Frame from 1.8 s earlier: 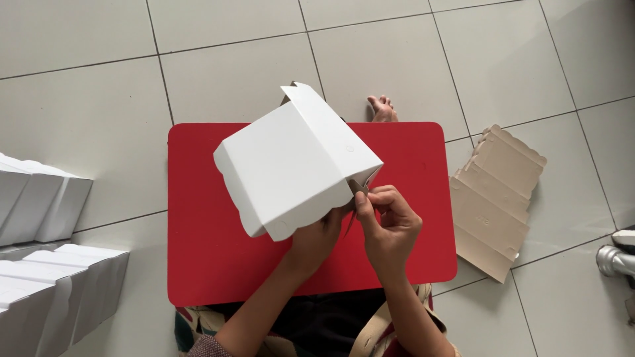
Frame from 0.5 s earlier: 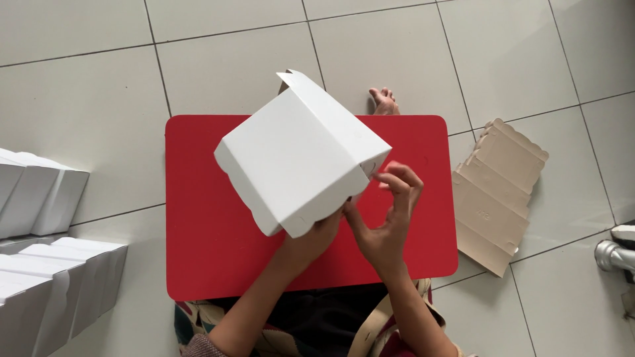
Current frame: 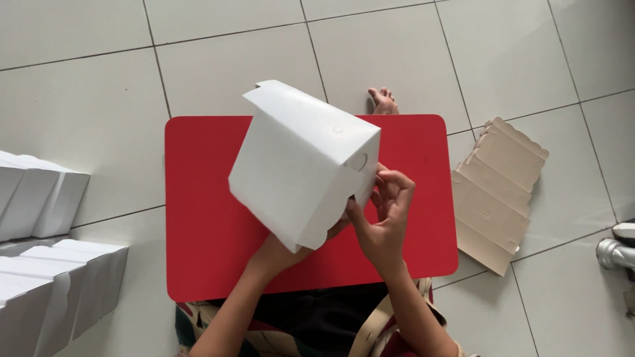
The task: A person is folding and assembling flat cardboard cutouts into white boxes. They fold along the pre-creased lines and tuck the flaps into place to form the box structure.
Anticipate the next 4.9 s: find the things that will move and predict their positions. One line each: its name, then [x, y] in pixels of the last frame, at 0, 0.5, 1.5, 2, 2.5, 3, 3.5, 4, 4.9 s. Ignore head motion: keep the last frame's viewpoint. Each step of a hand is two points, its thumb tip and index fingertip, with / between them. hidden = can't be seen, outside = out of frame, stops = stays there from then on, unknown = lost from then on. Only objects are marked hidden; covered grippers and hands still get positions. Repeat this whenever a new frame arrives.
white cardboard box with scalloped lid: [304, 164] [309, 161] [299, 170] [296, 163] [294, 158] [299, 171] [288, 175] [289, 165] [290, 165]
left hand: [337, 217]/[330, 188] [353, 211]/[347, 185] [342, 199]/[339, 180] [329, 195]/[333, 182] [335, 201]/[327, 171] [264, 167]/[278, 138] [357, 223]/[345, 208] [300, 198]/[300, 196] [326, 208]/[325, 203]
right hand: [344, 203]/[382, 174] [346, 203]/[370, 183] [369, 188]/[361, 190] [351, 191]/[348, 185] [337, 203]/[333, 178] [323, 246]/[399, 195] [342, 217]/[382, 188] [377, 193]/[369, 180] [400, 174]/[396, 159]

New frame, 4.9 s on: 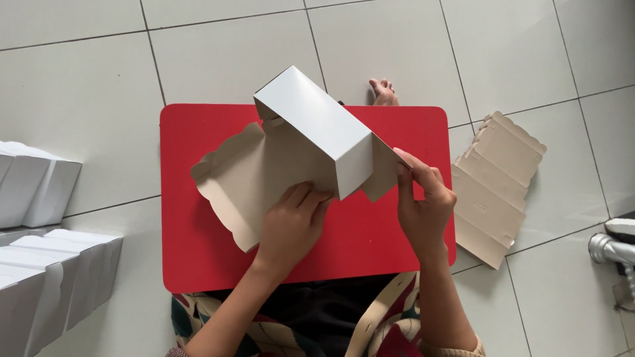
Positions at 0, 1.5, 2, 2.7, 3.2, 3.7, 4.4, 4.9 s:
white cardboard box with scalloped lid: [291, 157] [289, 159] [284, 154] [283, 155] [284, 156] [284, 156] [279, 156] [276, 168]
left hand: [327, 200]/[326, 195] [348, 235]/[323, 173] [318, 190]/[317, 185] [329, 192]/[327, 187] [338, 213]/[337, 189] [322, 202]/[319, 176] [321, 183]/[320, 180] [322, 181]/[319, 178]
right hand: [402, 167]/[399, 152] [366, 193]/[367, 188] [355, 196]/[362, 190] [338, 194]/[345, 196] [333, 193]/[344, 194] [326, 199]/[360, 191] [346, 185]/[343, 184] [336, 186]/[334, 179]

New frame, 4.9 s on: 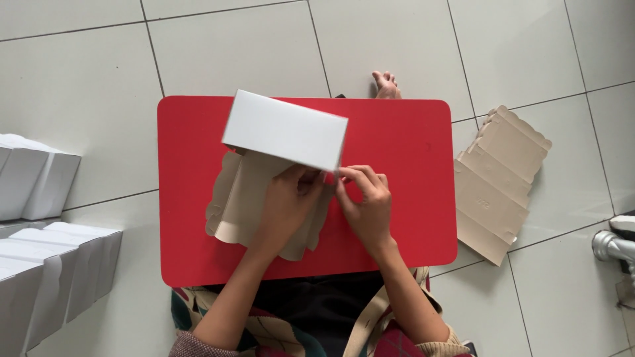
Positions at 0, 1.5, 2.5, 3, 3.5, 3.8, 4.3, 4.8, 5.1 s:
white cardboard box with scalloped lid: [278, 161] [282, 136] [328, 181] [313, 166] [303, 157] [299, 150] [299, 146] [301, 142] [308, 145]
left hand: [324, 175]/[321, 172] [331, 188]/[330, 183] [259, 202]/[271, 203] [341, 202]/[337, 177] [352, 202]/[351, 193] [342, 193]/[349, 186] [342, 193]/[350, 185] [342, 196]/[348, 188] [349, 217]/[353, 195]
right hand: [338, 180]/[336, 172] [332, 217]/[323, 193] [393, 161]/[417, 126] [382, 163]/[390, 172] [363, 190]/[371, 189] [357, 192]/[363, 195] [353, 193]/[359, 199] [349, 201]/[359, 205] [351, 196]/[358, 203]

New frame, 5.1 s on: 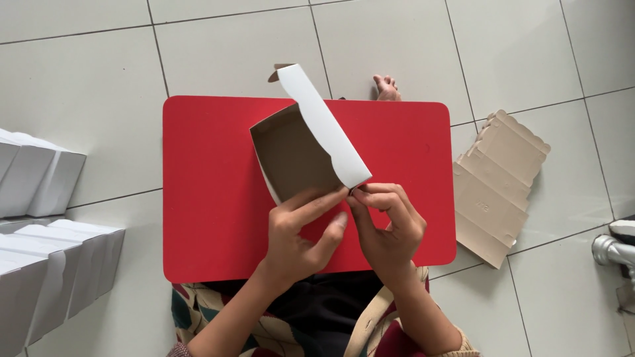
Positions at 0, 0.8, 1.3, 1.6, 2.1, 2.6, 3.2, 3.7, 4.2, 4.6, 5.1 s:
white cardboard box with scalloped lid: [309, 142] [327, 191] [329, 201] [330, 205] [331, 204] [328, 201] [323, 196] [294, 202] [316, 213] [321, 200] [318, 210]
left hand: [349, 212]/[352, 191] [267, 220]/[276, 223] [294, 248]/[307, 211] [326, 272]/[347, 251] [329, 275]/[351, 237] [330, 278]/[355, 241] [344, 269]/[352, 196] [320, 200]/[329, 172] [278, 199]/[269, 163] [257, 183]/[267, 153] [253, 223]/[289, 221]
right hand: [350, 193]/[357, 199] [410, 180]/[390, 161] [370, 241]/[372, 236] [359, 260]/[360, 260] [363, 246]/[368, 251] [365, 247]/[370, 255] [373, 231]/[379, 194] [423, 174]/[406, 145] [371, 201]/[375, 182] [377, 189]/[383, 169] [381, 207]/[366, 181]

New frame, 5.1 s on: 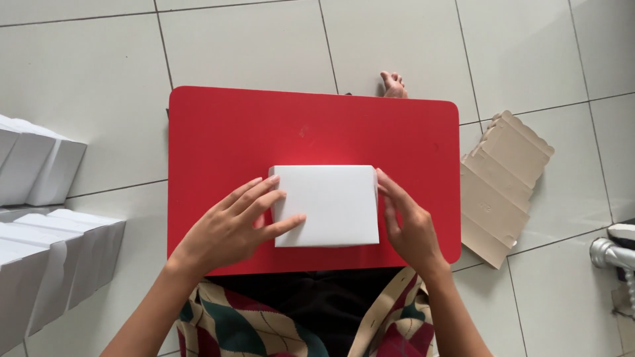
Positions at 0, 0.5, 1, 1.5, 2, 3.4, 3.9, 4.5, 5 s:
white cardboard box with scalloped lid: [325, 205] [332, 198] [336, 189] [337, 191] [356, 200] [341, 152] [331, 145] [95, 238] [95, 238]
left hand: [259, 217]/[298, 216] [319, 238]/[352, 187] [337, 228]/[362, 188] [332, 195]/[330, 150] [346, 200]/[336, 153] [354, 198]/[361, 162] [344, 185]/[352, 156] [405, 233]/[415, 201] [373, 215]/[374, 185]
right hand: [388, 204]/[375, 178] [371, 232]/[375, 217] [380, 219]/[379, 211] [396, 195]/[406, 158] [396, 196]/[408, 162] [368, 151]/[372, 132] [355, 155]/[363, 130] [424, 236]/[435, 213] [471, 211]/[475, 201]

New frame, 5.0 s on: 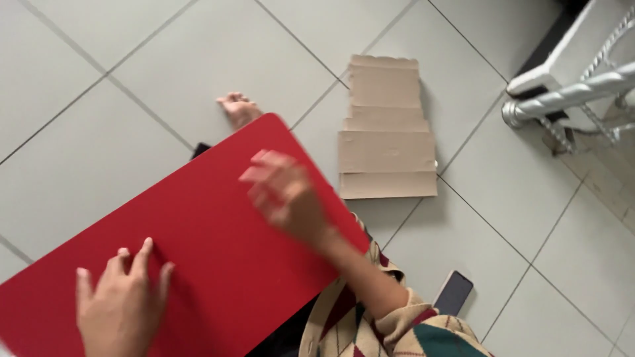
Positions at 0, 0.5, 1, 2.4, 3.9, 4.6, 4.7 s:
flat brown and white cardboard cutout: [386, 129] [341, 109] [335, 106] [132, 247] outside outside outside
left hand: [175, 268]/[151, 238] [350, 178]/[347, 154] [339, 175]/[337, 147] [146, 315]/[158, 285] outside outside outside
right hand: [257, 189]/[248, 178] [349, 196]/[348, 162] [346, 195]/[343, 163] [336, 260]/[273, 243] [135, 351]/[94, 335] [206, 311]/[163, 306] [203, 309]/[184, 321]

